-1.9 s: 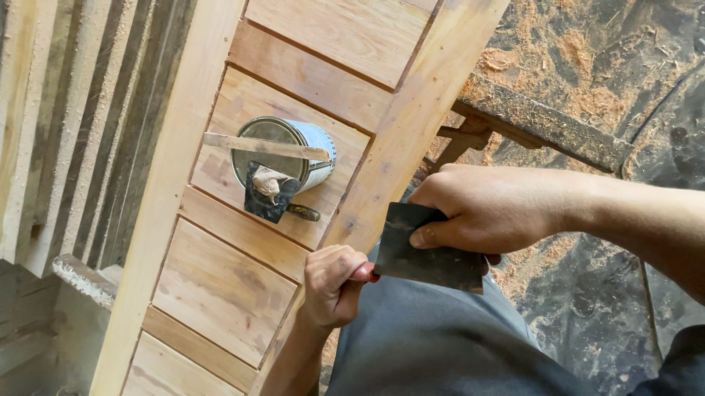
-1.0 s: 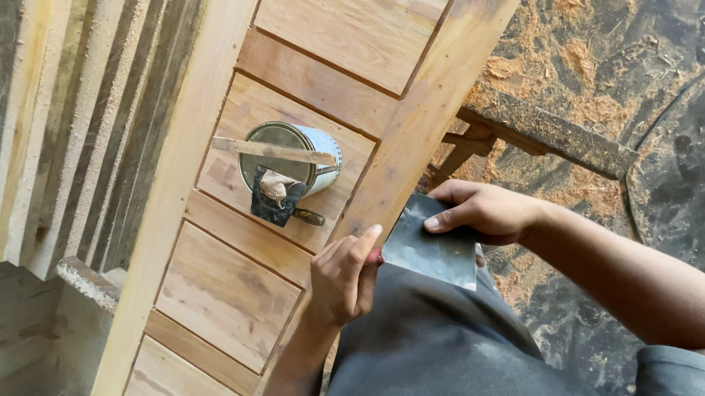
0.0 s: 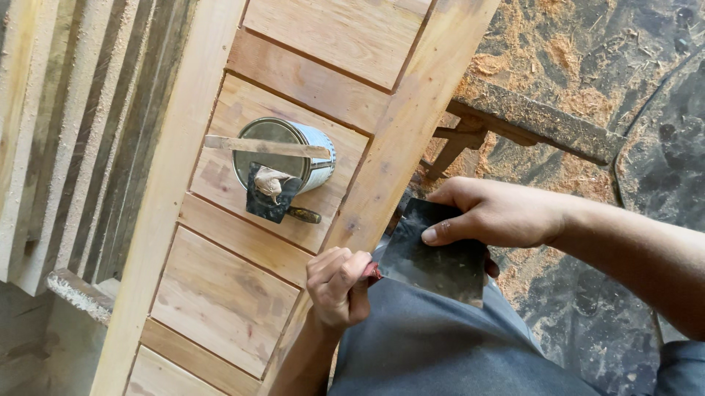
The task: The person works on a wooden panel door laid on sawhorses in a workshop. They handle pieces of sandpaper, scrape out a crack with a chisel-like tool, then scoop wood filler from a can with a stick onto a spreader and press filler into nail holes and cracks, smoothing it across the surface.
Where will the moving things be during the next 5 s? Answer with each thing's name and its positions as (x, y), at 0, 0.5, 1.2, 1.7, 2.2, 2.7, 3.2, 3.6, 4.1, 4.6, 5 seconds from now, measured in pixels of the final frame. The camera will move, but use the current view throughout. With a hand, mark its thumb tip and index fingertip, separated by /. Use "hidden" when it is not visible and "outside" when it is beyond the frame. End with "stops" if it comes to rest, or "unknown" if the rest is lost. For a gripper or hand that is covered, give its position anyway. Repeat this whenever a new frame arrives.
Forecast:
dark metal scraper blade: (432, 255) (424, 255) (389, 242) (432, 210) (411, 224) (425, 187) (432, 187) (432, 205) (425, 220) (424, 219) (425, 229)
small red hardener tube: (370, 273) (367, 267) (349, 234) (362, 256) (387, 264) (357, 255) (359, 253) (372, 266) (375, 264) (377, 262) (384, 252)
left hand: (369, 259)/(371, 256) (361, 251)/(363, 253) (348, 224)/(349, 221) (365, 243)/(374, 249) (379, 263)/(392, 258) (355, 239)/(353, 227) (366, 244)/(367, 232) (379, 259)/(379, 255) (371, 258)/(373, 252) (371, 254)/(372, 248) (374, 245)/(377, 234)
right hand: (423, 238)/(426, 247) (419, 232)/(409, 240) (394, 227)/(376, 233) (448, 211)/(429, 208) (418, 230)/(426, 220) (429, 185)/(419, 183) (439, 184)/(436, 181) (438, 203)/(434, 201) (425, 216)/(409, 213) (418, 215)/(398, 209) (422, 210)/(408, 213)

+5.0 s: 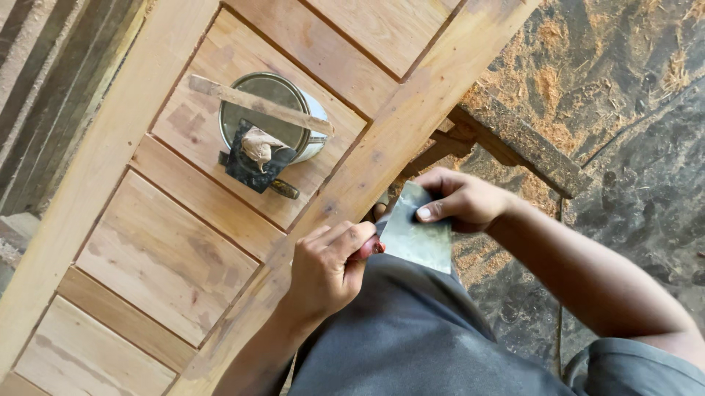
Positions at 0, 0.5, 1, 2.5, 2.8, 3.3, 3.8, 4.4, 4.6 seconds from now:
dark metal scraper blade: (418, 233) (445, 217) (480, 215) (229, 18) (317, 128) (230, 284) outside outside outside
dark metal spreader plate with filler: (258, 155) (258, 155) (258, 155) (262, 144) (221, 200) (208, 352) outside outside outside
small red hardener tube: (369, 247) (388, 196) (408, 115) (392, 120) (392, 120) (392, 120) hidden hidden hidden
left hand: (368, 241)/(374, 230) (384, 203)/(399, 185) (405, 117)/(403, 84) (270, 158)/(279, 152) (258, 200)/(258, 186) (245, 298)/(234, 280) (236, 387)/(227, 372) outside outside
right hand: (420, 214)/(403, 214) (456, 205)/(441, 195) (488, 201)/(472, 187) (196, 4)/outside (320, 125)/(308, 117) (236, 280)/(229, 290) (222, 394)/outside outside outside

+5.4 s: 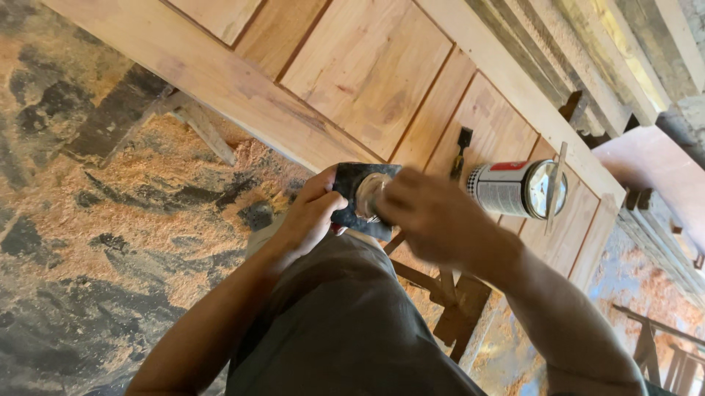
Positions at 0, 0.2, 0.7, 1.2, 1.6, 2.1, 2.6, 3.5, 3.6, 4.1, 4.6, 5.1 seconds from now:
dark metal scraper blade: hidden hidden hidden hidden (404, 202) (406, 196) (420, 210) (411, 206) (408, 207) (409, 201) (397, 156) (348, 156)
dark metal spreader plate with filler: (365, 199) (364, 203) (364, 202) (365, 201) (363, 198) (364, 197) (366, 199) (361, 175) (356, 174) (347, 177) (332, 178) (318, 163)
left hand: (342, 199)/(362, 178) (341, 201)/(361, 180) (342, 201)/(361, 179) (341, 194)/(362, 181) (340, 191)/(362, 178) (339, 192)/(360, 179) (337, 193)/(360, 178) (332, 172)/(348, 164) (327, 170)/(343, 165) (306, 164)/(332, 150) (305, 163)/(325, 154) (307, 144)/(317, 161)
right hand: (409, 212)/(388, 201) (411, 205)/(385, 198) (408, 210)/(387, 202) (401, 206)/(384, 203) (406, 208)/(382, 206) (417, 216)/(388, 201) (424, 216)/(402, 206) (417, 222)/(408, 198) (419, 222)/(406, 197) (420, 184)/(406, 179) (409, 147)/(403, 141) (349, 144)/(340, 140)

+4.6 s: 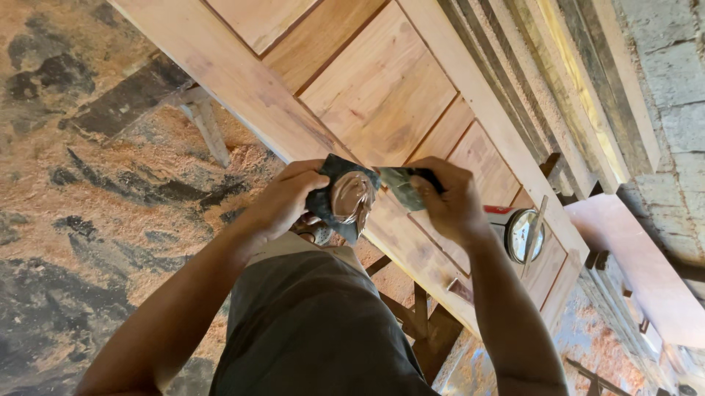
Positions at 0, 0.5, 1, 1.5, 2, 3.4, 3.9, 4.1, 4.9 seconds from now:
dark metal scraper blade: (408, 186) (359, 178) (327, 157) (268, 93) outside outside outside outside outside
dark metal spreader plate with filler: (344, 197) (330, 180) (285, 163) (174, 134) outside outside outside outside outside
left hand: (322, 178)/(340, 173) (324, 161)/(330, 178) (258, 123)/(268, 135) (140, 149)/(142, 118) outside outside outside outside outside
right hand: (420, 180)/(415, 173) (363, 168)/(354, 163) (328, 152)/(318, 150) (284, 89)/(273, 72) outside outside outside outside outside

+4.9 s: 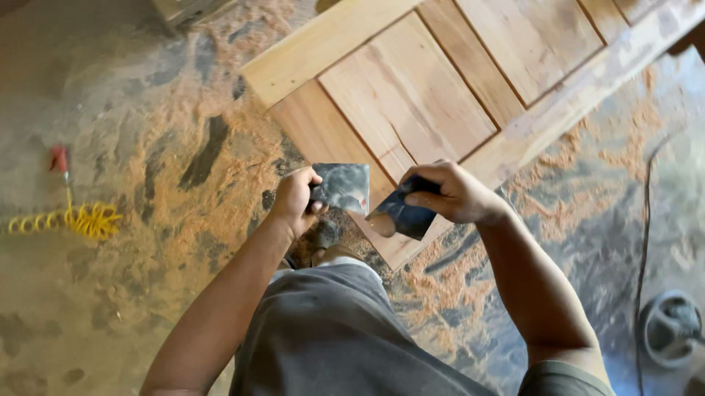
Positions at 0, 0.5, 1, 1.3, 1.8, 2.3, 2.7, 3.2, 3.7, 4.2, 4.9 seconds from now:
dark metal scraper blade: (405, 211) (421, 175) (397, 139) (386, 114) (406, 176) (454, 207) (439, 178) (447, 129) (429, 167) (393, 175) (376, 146)
dark metal spreader plate with filler: (340, 188) (388, 148) (382, 106) (375, 113) (381, 133) (415, 150) (424, 138) (422, 125) (396, 97) (345, 128) (325, 120)
left hand: (321, 179)/(320, 181) (364, 131)/(379, 128) (366, 96)/(393, 93) (361, 103)/(383, 105) (371, 109)/(395, 114) (399, 130)/(415, 130) (405, 124)/(416, 121) (415, 99)/(431, 107) (387, 79)/(401, 83) (336, 111)/(350, 116) (316, 104)/(332, 109)
right hand: (407, 202)/(401, 193) (418, 192)/(418, 173) (406, 156)/(402, 138) (379, 124)/(380, 115) (426, 164)/(419, 163) (471, 198)/(469, 193) (432, 187)/(443, 176) (461, 150)/(454, 129) (431, 173)/(428, 164) (393, 181)/(393, 171) (379, 157)/(386, 145)

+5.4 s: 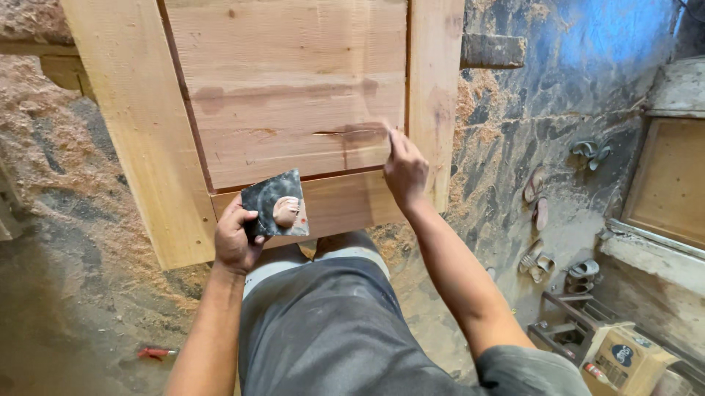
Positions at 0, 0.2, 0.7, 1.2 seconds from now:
dark metal scraper blade: (389, 135) (335, 138) (344, 150) (318, 139)
dark metal spreader plate with filler: (274, 206) (267, 207) (259, 201) (251, 198)
left hand: (251, 211)/(262, 190) (243, 211)/(255, 192) (233, 209)/(244, 189) (227, 205)/(237, 189)
right hand: (377, 144)/(369, 137) (347, 146)/(343, 134) (353, 160)/(341, 143) (329, 149)/(315, 133)

